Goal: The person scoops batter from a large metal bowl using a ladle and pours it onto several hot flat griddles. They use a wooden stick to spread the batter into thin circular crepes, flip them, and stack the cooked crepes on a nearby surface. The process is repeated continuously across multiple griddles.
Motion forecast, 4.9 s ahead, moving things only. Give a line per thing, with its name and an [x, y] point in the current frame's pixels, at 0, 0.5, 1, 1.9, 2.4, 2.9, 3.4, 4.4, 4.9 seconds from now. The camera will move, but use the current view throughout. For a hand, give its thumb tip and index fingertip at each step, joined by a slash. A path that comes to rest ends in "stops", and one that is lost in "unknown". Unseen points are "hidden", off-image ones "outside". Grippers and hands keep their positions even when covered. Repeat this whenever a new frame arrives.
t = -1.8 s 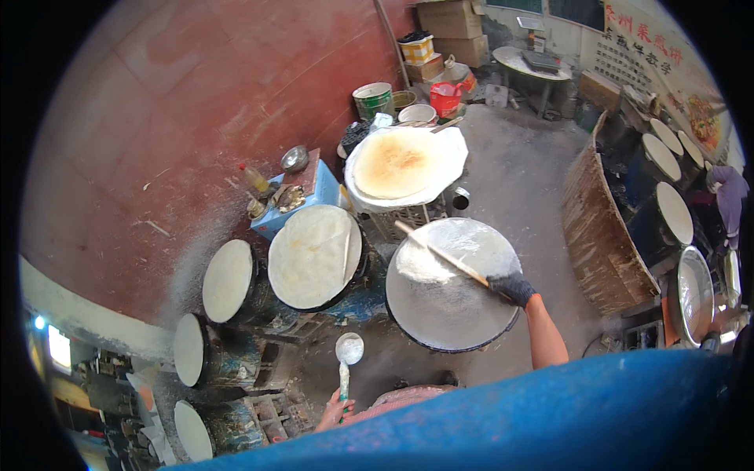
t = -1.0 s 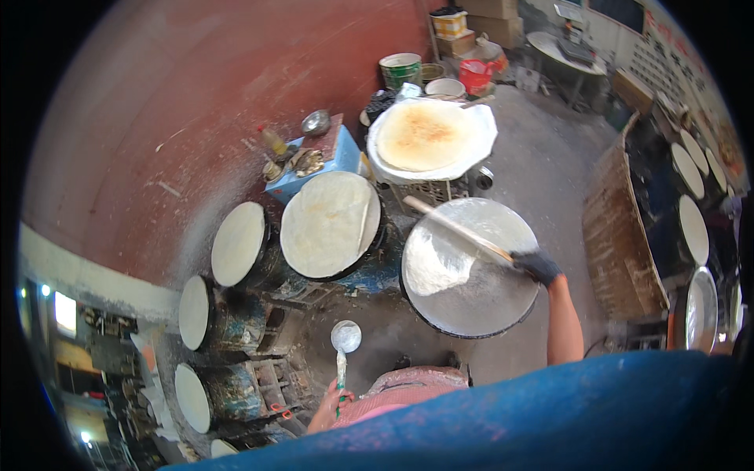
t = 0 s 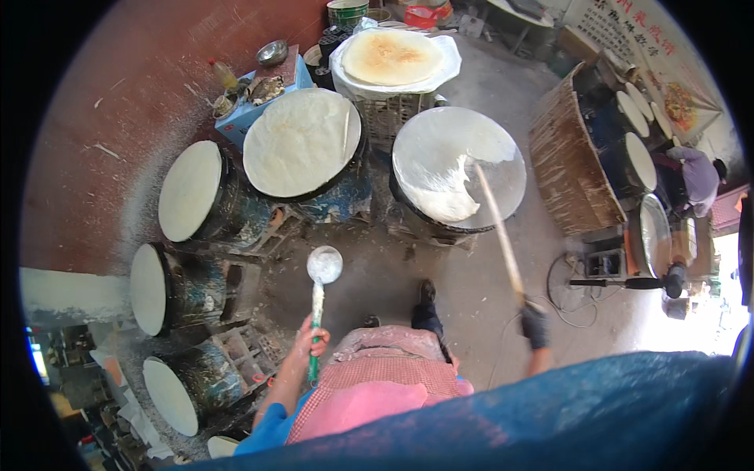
metal ladle with green handle: [318, 301] [299, 318] [314, 308] [356, 289] [340, 290] [318, 285] [389, 198] [339, 294] [324, 367]
long flat wooden stick: [501, 235] [469, 226] [431, 209] [510, 186] [509, 186] [511, 169] [500, 203] [414, 233] [344, 234]
left hand: [323, 334]/[319, 312] [303, 354]/[303, 326] [316, 347]/[320, 319] [359, 327]/[358, 301] [341, 327]/[342, 301] [322, 312]/[322, 291] [397, 222]/[388, 210] [342, 322]/[347, 303] [336, 382]/[333, 367]
right hand: [519, 307]/[518, 303] [465, 281]/[467, 275] [472, 267]/[475, 264] [515, 245]/[517, 243] [500, 234]/[497, 233] [518, 223]/[522, 226] [516, 260]/[519, 259] [466, 281]/[466, 271] [406, 263]/[408, 257]

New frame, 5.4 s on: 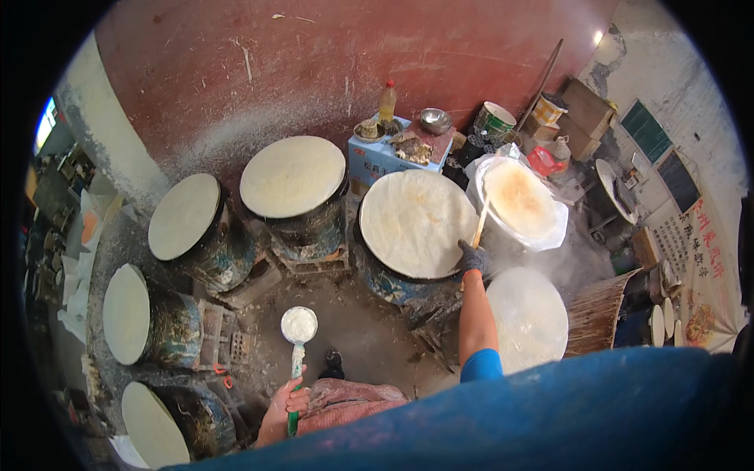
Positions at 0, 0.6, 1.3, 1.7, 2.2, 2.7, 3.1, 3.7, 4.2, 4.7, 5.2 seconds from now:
metal ladle with green handle: [297, 359] [305, 298] [308, 289] [306, 315] outside outside outside hidden outside [194, 401] [412, 217]
long flat wooden stick: [482, 220] [540, 111] [468, 184] [368, 248] [187, 372] outside outside hidden outside [258, 366] [482, 274]
large thin round crepe: [418, 224] [501, 194] [520, 198] stops
left hand: [298, 379]/[303, 368] [303, 317]/[311, 308] [323, 302]/[326, 301] [313, 335]/[318, 350] outside outside outside unknown
right hand: [462, 243]/[468, 249] [548, 171]/[552, 175] [497, 212]/[498, 213] [474, 183]/[477, 181] [246, 343]/[246, 333] outside outside/[249, 469] outside outside/[251, 468] [339, 396]/[348, 386] [488, 346]/[495, 340]

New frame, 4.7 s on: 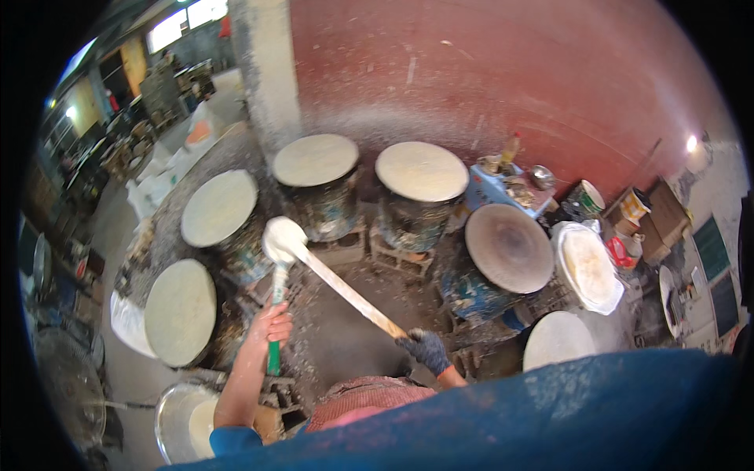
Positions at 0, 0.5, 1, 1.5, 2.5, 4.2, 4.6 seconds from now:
metal ladle with green handle: [279, 283] [509, 236] [522, 230] [451, 233] [443, 235] [386, 254] [383, 262]
long flat wooden stick: [345, 291] [542, 304] [541, 266] [541, 273] [540, 254] [506, 222] [505, 248]
left hand: [282, 302]/[285, 294] [504, 250]/[507, 242] [504, 239]/[518, 227] [431, 247]/[441, 232] [424, 256]/[431, 238] [382, 275]/[384, 276] [378, 285]/[379, 278]
right hand: [401, 343]/[409, 342] [527, 361]/[532, 362] [518, 314]/[522, 314] [517, 293]/[518, 296] [523, 294]/[524, 293] [533, 265]/[530, 264] [542, 288]/[540, 289]

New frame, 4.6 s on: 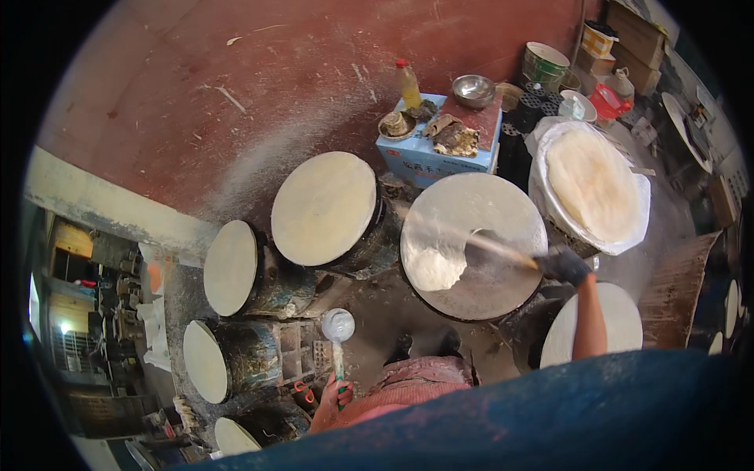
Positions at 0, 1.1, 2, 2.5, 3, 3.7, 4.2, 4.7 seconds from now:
metal ladle with green handle: [338, 354] [302, 358] [334, 349] [352, 354] [324, 347] [339, 322] [441, 278] [387, 328]
long flat wooden stick: [469, 238] [472, 308] [453, 309] [528, 253] [533, 265] [499, 268] [480, 300] [476, 284]
left hand: [347, 382]/[344, 373] [300, 386]/[306, 364] [330, 383]/[336, 360] [349, 386]/[353, 364] [326, 377]/[330, 357] [340, 345]/[344, 327] [449, 303]/[443, 288] [382, 341]/[398, 336]
right hand: [542, 270]/[539, 269] [454, 365]/[465, 360] [483, 358]/[491, 355] [526, 319]/[531, 313] [510, 322]/[512, 318] [511, 329]/[518, 323] [485, 364]/[493, 355] [479, 368]/[487, 369]

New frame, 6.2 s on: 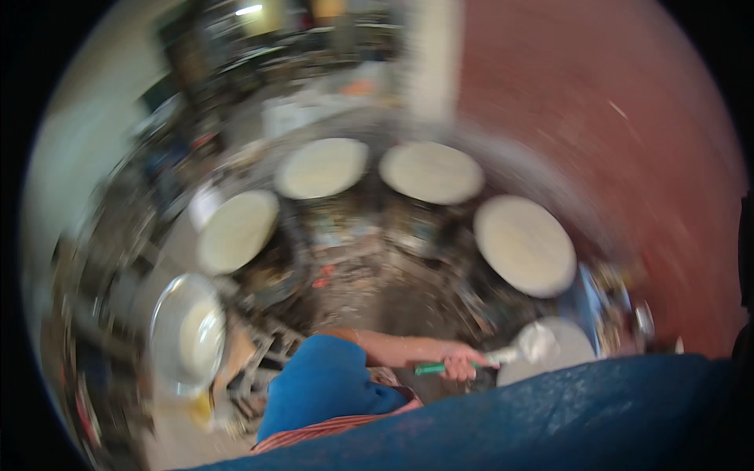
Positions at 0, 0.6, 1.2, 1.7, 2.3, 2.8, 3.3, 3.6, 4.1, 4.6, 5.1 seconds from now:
metal ladle with green handle: [497, 358] [265, 320] [269, 334] [262, 321] [365, 322] [446, 345] [422, 345] [382, 338] [195, 356] [209, 372] [107, 315]
long flat wooden stick: hidden [281, 265] [247, 289] [279, 134] [667, 257] outside outside outside [219, 300] [205, 339] [143, 281]
large thin round crepe: [238, 231] [238, 231] [236, 235] [243, 166] [563, 239] [610, 459] [607, 441] hidden hidden hidden hidden
left hand: [484, 361]/[484, 367] [268, 332]/[254, 343] [271, 339]/[262, 350] [264, 332]/[255, 338] [355, 329]/[354, 332] [432, 344]/[435, 349] [410, 348]/[419, 353] [380, 345]/[361, 355] [205, 371]/[204, 360] [214, 371]/[216, 374] [113, 316]/[112, 313]
right hand: [516, 421]/[529, 421] [323, 280]/[326, 270] [271, 242]/[264, 240] [275, 153]/[278, 154] [607, 279]/[601, 284] outside [599, 464]/[598, 467] [539, 324]/[543, 322] [242, 294]/[245, 285] [223, 325]/[232, 315] [175, 277]/[181, 271]

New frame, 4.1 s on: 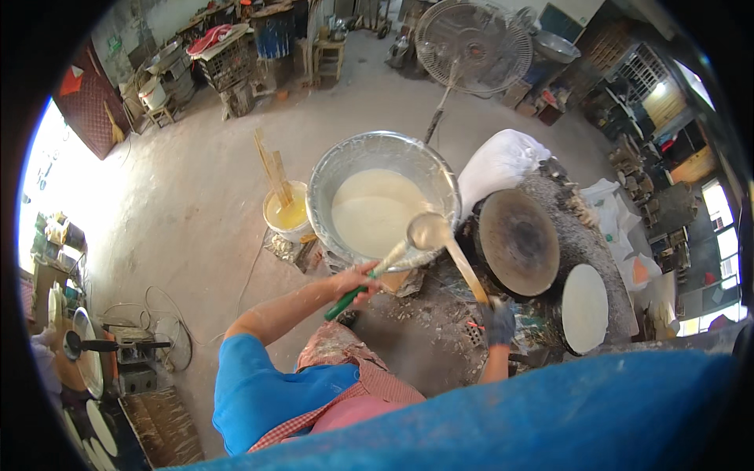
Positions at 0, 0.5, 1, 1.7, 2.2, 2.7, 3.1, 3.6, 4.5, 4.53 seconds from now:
metal ladle with green handle: [390, 259] [351, 230] [406, 110] [355, 173] [377, 84] [389, 153] [440, 168] [520, 252] [543, 194] [534, 199]
long flat wooden stick: [462, 265] [399, 232] [468, 161] [427, 194] [484, 143] [444, 212] [464, 244] [519, 323] [539, 254] [536, 245]
left hand: [378, 286]/[386, 268] [355, 238]/[353, 241] [412, 126]/[410, 117] [351, 187]/[354, 190] [365, 113]/[377, 101] [382, 166]/[386, 164] [427, 179]/[413, 179] [513, 257]/[517, 257] [524, 209]/[537, 193] [513, 215]/[525, 198]
right hand: [480, 304]/[488, 301] [431, 269]/[443, 274] [496, 232]/[502, 235] [466, 256]/[472, 254] [530, 229]/[534, 223] [471, 280]/[477, 276] [472, 315]/[478, 315] [502, 392]/[503, 395] [518, 289]/[517, 290] [520, 289]/[519, 291]

